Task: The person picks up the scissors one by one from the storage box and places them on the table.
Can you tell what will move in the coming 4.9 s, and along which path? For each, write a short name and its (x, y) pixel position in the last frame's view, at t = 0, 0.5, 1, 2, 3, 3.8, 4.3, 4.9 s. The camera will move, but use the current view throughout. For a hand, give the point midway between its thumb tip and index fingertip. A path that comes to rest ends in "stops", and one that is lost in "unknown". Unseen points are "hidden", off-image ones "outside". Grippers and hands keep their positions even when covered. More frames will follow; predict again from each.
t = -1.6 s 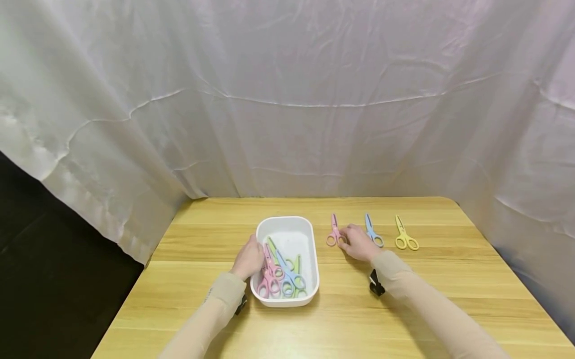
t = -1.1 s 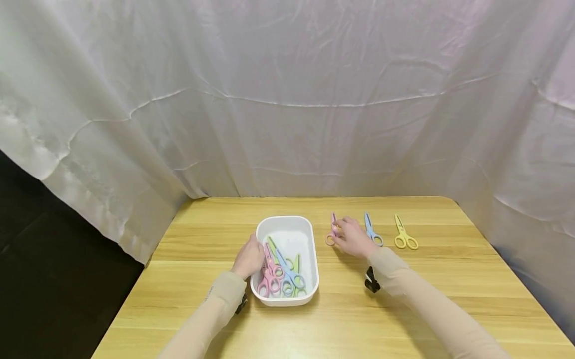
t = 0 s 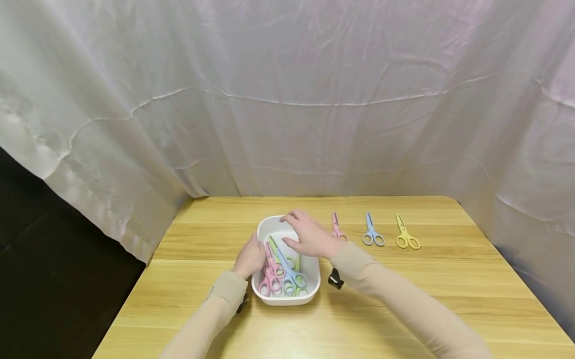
blue scissors: (290, 273) (290, 273) (290, 279) (291, 280) (290, 274) (290, 264) (288, 255) (286, 248)
right hand: (283, 230) (274, 256) (276, 272) (284, 278) (283, 269) (286, 253) (284, 247) (283, 242)

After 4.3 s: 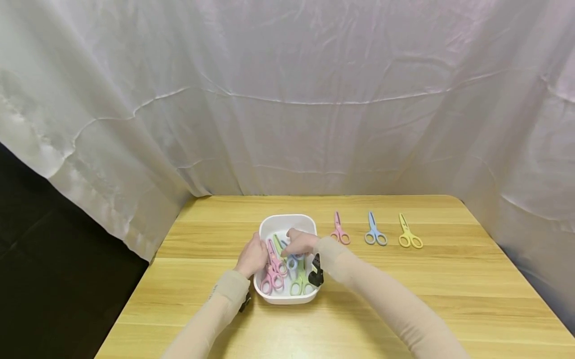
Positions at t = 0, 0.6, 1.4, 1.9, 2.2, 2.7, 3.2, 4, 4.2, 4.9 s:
blue scissors: (290, 254) (288, 247) (291, 238) (294, 234) (299, 233) (312, 231) (334, 230) (370, 234) (380, 235) (408, 232)
right hand: (286, 246) (285, 241) (286, 232) (291, 229) (296, 227) (312, 224) (333, 225) (369, 229) (378, 230) (409, 225)

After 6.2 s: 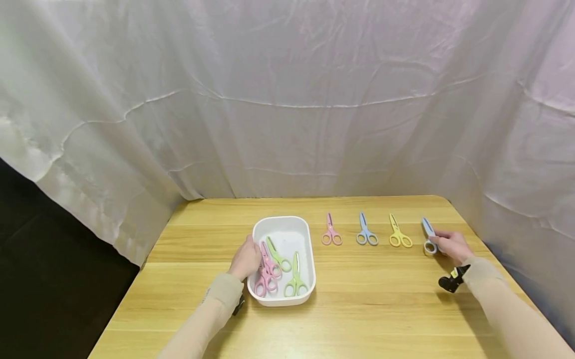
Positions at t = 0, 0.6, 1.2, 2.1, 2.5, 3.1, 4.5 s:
right hand: (432, 235) (432, 237) (435, 235) (440, 240) (441, 239) (442, 238) (440, 226)

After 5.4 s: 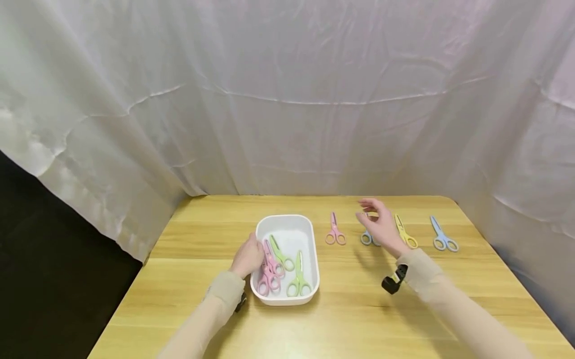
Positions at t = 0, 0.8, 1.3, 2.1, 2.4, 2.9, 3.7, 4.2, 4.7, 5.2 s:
pink scissors: (268, 274) (268, 274) (268, 274) (268, 277) (268, 277) (269, 274) (273, 259) (277, 255) (278, 252) (279, 248)
left hand: (260, 237) (255, 253) (259, 262) (259, 265) (260, 265) (260, 266) (260, 265) (261, 264) (260, 261) (262, 256)
right hand: (359, 207) (286, 220) (271, 236) (265, 269) (265, 270) (268, 266) (277, 259) (277, 257) (279, 254) (278, 248)

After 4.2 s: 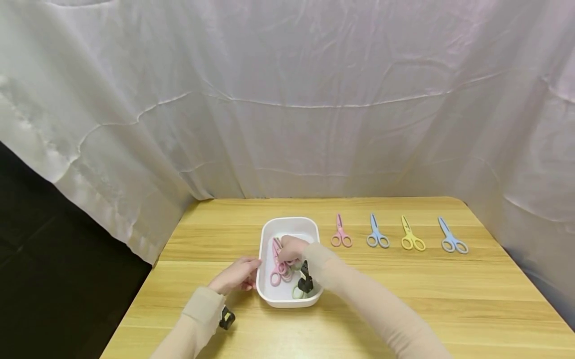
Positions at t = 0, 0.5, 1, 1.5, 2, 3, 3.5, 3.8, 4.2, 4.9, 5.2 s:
pink scissors: (283, 257) (283, 254) (285, 251) (285, 247) (292, 244) (321, 247) (334, 252) (338, 257) (342, 262) (346, 278) (346, 280)
left hand: (266, 266) (266, 263) (267, 259) (268, 254) (266, 253) (262, 251) stops
right hand: (283, 259) (284, 257) (283, 250) (282, 244) (289, 242) (319, 243) (332, 249) (337, 253) (342, 258) (345, 273) (346, 275)

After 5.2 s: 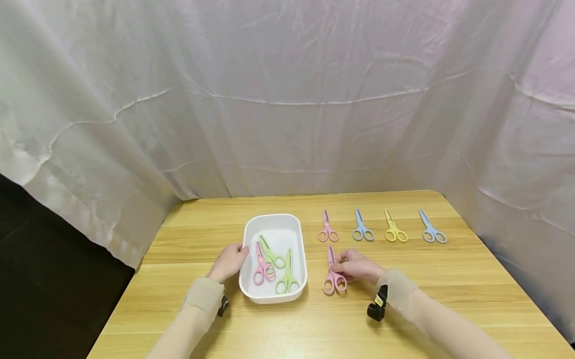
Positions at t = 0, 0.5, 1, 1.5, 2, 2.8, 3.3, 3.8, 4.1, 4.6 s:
right hand: (333, 269) (335, 272) (338, 273) (338, 275) (338, 277) (335, 274) (327, 266) (315, 259) (304, 254) (287, 245)

